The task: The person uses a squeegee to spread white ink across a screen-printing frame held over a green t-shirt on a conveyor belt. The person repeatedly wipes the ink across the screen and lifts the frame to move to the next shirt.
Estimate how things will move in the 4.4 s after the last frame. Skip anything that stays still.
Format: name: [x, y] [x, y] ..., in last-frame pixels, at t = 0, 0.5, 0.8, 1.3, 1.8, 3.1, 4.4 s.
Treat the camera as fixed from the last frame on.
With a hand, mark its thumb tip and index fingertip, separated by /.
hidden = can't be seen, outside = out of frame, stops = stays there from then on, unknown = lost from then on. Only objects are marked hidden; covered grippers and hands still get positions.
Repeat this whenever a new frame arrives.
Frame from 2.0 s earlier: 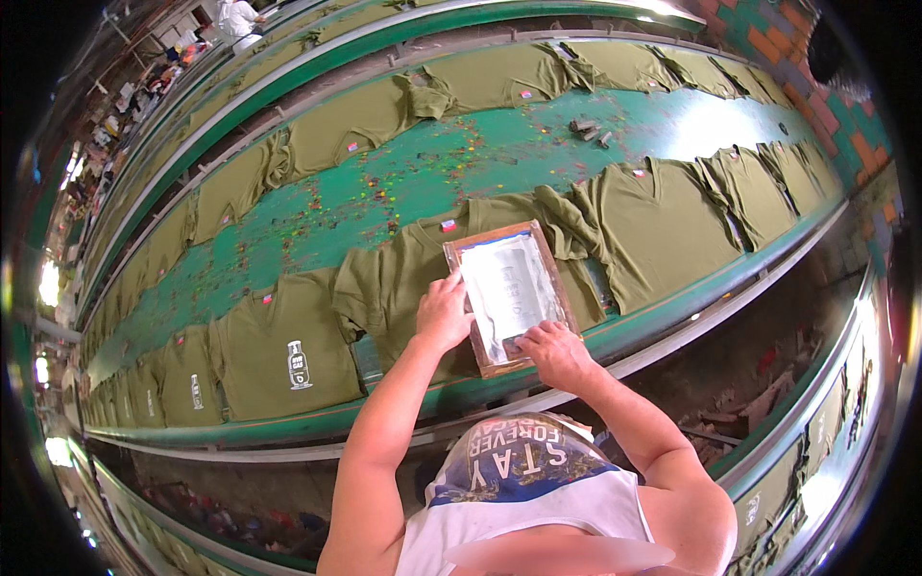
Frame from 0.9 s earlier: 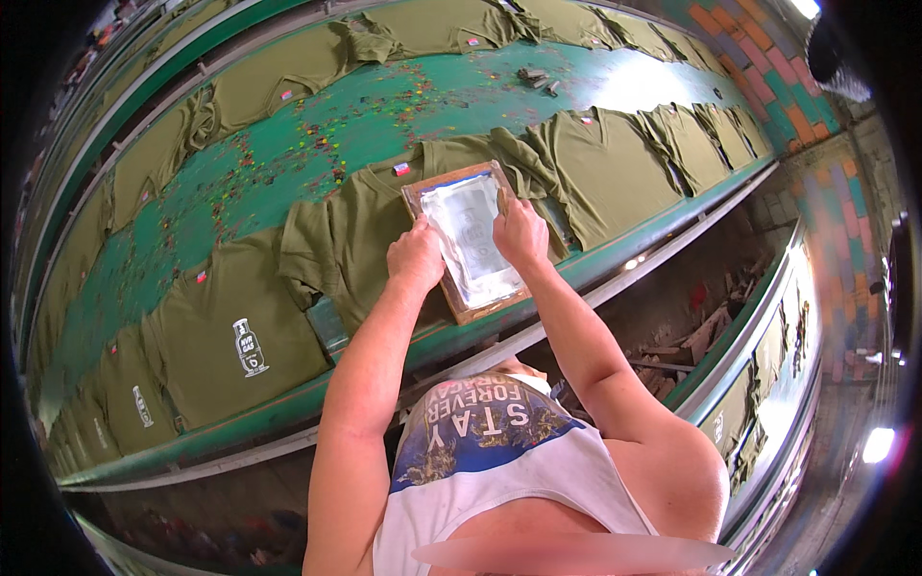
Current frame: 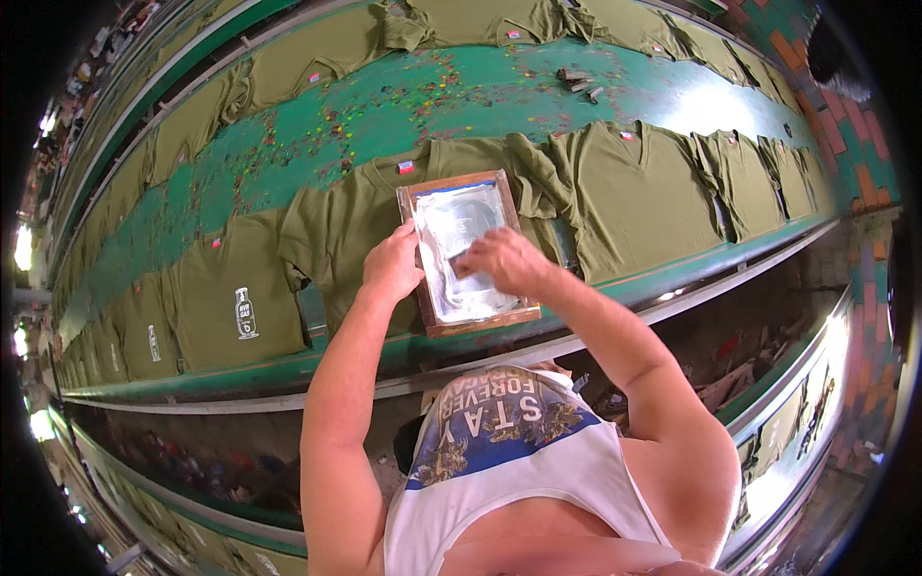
small wooden squeegee: [470, 264] [477, 287] [482, 312] [461, 222] [461, 209] [465, 228] [454, 209]
right hand: [490, 266]/[461, 263] [495, 299]/[477, 286] [502, 327]/[480, 309] [476, 234]/[459, 223] [476, 214]/[458, 206] [483, 241]/[463, 227] [471, 211]/[455, 203]

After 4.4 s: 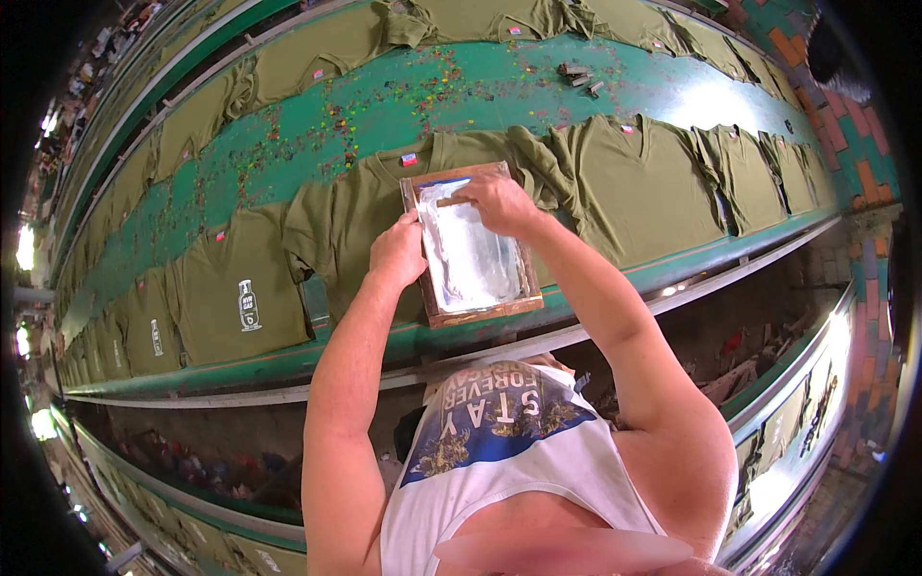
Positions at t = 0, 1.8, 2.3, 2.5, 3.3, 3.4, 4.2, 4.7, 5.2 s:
wooden screen-printing frame: [471, 243] [470, 242] [465, 243] [466, 245] [467, 241] [467, 239] [469, 241] [634, 217] [672, 211]
small wooden squeegee: [457, 200] [462, 220] [477, 276] [456, 206] [480, 296] [482, 303] [493, 318] [656, 282] [689, 265]
left hand: [419, 254]/[420, 238] [422, 265]/[420, 234] [411, 261]/[416, 232] [406, 258]/[415, 231] [433, 257]/[417, 232] [434, 266]/[417, 239] [433, 280]/[432, 266] [605, 250]/[601, 236] [650, 235]/[649, 225]
right hand: [474, 202]/[457, 194] [484, 222]/[464, 216] [499, 271]/[476, 269] [479, 204]/[458, 200] [506, 304]/[482, 293] [506, 315]/[485, 303] [533, 275]/[532, 247] [679, 251]/[676, 226] [709, 240]/[705, 225]

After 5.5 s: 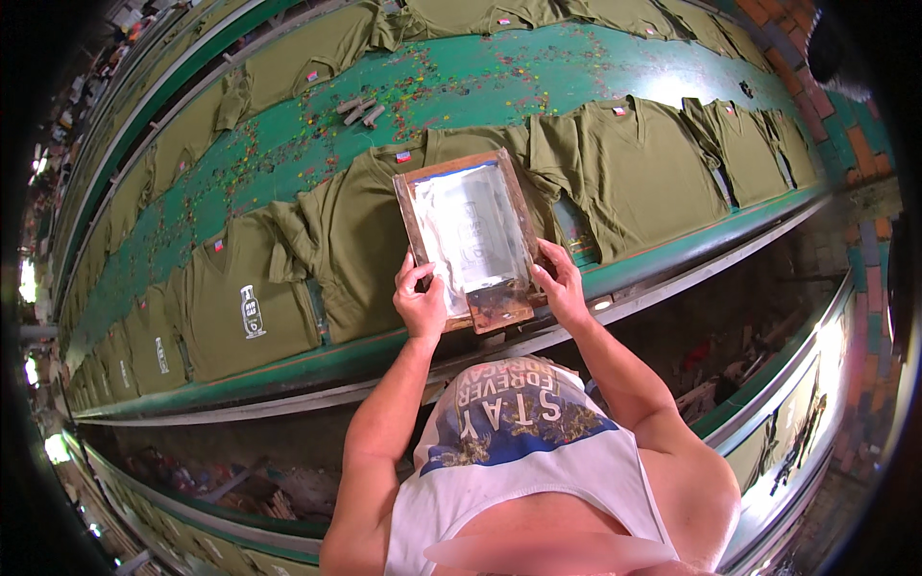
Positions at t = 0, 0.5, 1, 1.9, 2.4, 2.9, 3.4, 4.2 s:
small wooden squeegee: [500, 305] [497, 303] [494, 304] [486, 279] [495, 297] [467, 218] [462, 198] [481, 281]
left hand: [437, 275]/[432, 267] [435, 273]/[431, 271] [434, 275]/[431, 275] [423, 255]/[409, 216] [423, 246]/[421, 228] [420, 239]/[416, 224] [422, 258]/[415, 231] [415, 231]/[405, 205]
right hand: [532, 268]/[535, 242] [530, 265]/[533, 241] [538, 265]/[533, 243] [508, 289]/[489, 277] [516, 314]/[496, 295] [488, 230]/[467, 216] [482, 202]/[461, 192] [508, 289]/[487, 276]

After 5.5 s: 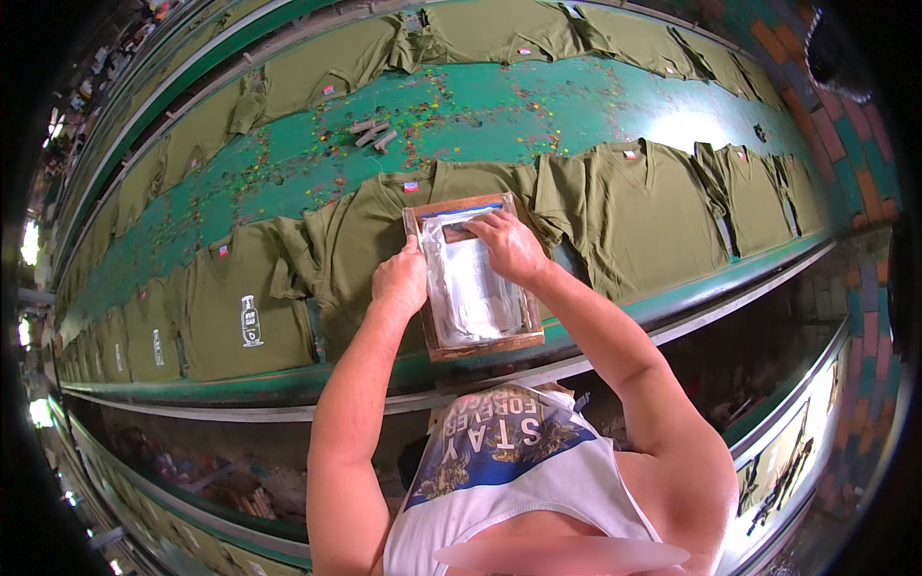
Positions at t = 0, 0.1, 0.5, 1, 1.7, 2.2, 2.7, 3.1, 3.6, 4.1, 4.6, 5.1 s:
small wooden squeegee: [464, 230] [458, 225] [442, 241] [489, 309] [466, 281] [482, 321] [488, 320] [483, 283] [463, 225] [481, 329] [464, 245] [477, 277]
left hand: [413, 270]/[412, 245] [413, 273]/[413, 251] [424, 292]/[418, 256] [420, 280]/[414, 242] [420, 288]/[414, 258] [578, 436]/[597, 432] outside [464, 337]/[462, 327] [424, 292]/[412, 277] stops
right hand: [489, 245]/[469, 225] [481, 237]/[462, 217] [468, 240]/[445, 235] [512, 299]/[488, 296] [491, 283]/[469, 278] [500, 329]/[489, 318] [511, 328]/[495, 318] [507, 283]/[492, 278] [489, 229]/[465, 219] [508, 325]/[486, 316] [490, 249]/[469, 240] [499, 274]/[483, 267]

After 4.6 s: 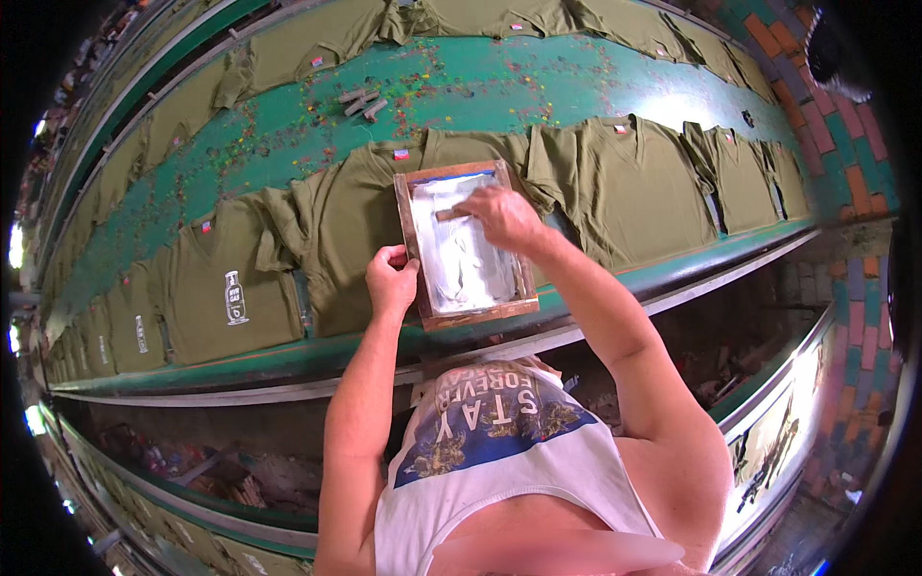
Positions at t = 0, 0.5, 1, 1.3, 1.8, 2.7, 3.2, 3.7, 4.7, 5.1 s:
wooden screen-printing frame: [465, 243] [467, 241] [466, 242] [464, 241] [460, 239] [377, 303] [362, 353] [433, 298] [666, 215] [653, 207]
small wooden squeegee: [455, 213] [469, 244] [458, 197] [465, 255] [476, 305] [418, 381] [408, 418] [462, 380] [689, 267] [675, 260]
left hand: [414, 260]/[405, 250] [416, 258]/[407, 248] [413, 258]/[404, 250] [412, 260]/[403, 251] [421, 269]/[404, 244] [335, 365]/[322, 353] [341, 413]/[327, 406] [389, 360]/[384, 350] [650, 244]/[653, 235] [634, 239]/[636, 232]
right hand: [481, 216]/[460, 208] [491, 242]/[474, 235] [481, 199]/[461, 191] [493, 257]/[470, 249] [496, 326]/[482, 305] [463, 336]/[437, 288] [443, 380]/[409, 331] [520, 353]/[503, 297] [709, 244]/[704, 226] [696, 240]/[693, 220]

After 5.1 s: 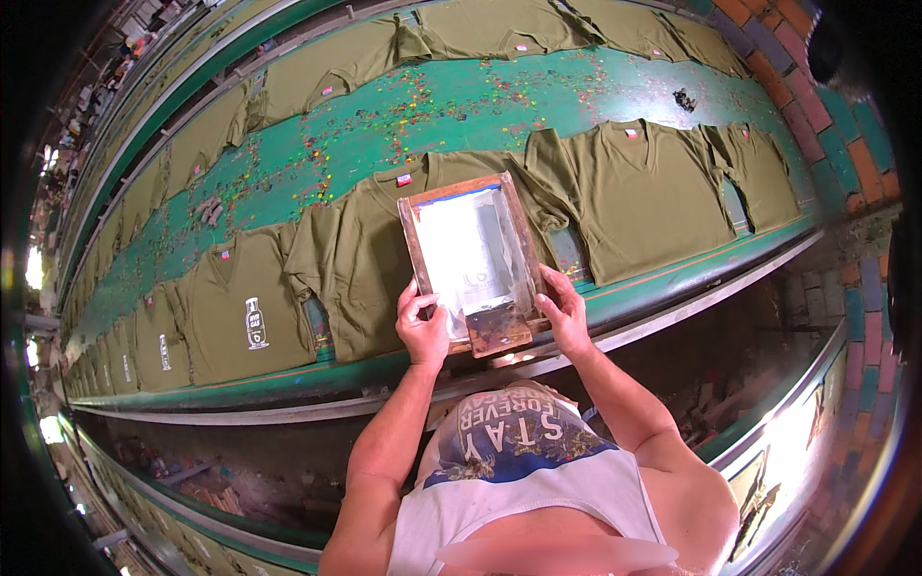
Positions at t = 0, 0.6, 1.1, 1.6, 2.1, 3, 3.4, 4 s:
small wooden squeegee: [498, 328] [495, 326] [496, 325] [493, 325] [489, 323] [488, 299] [491, 317] [478, 272]
left hand: [440, 305]/[436, 299] [437, 303]/[432, 299] [437, 303]/[432, 303] [436, 303]/[431, 303] [434, 301]/[428, 296] [434, 292]/[426, 263] [427, 281]/[427, 269] [428, 291]/[425, 276]
right hand: [536, 299]/[540, 269] [535, 297]/[536, 270] [540, 299]/[535, 268] [538, 299]/[532, 269] [532, 295]/[529, 266] [513, 303]/[494, 293] [517, 327]/[499, 311] [496, 287]/[479, 269]

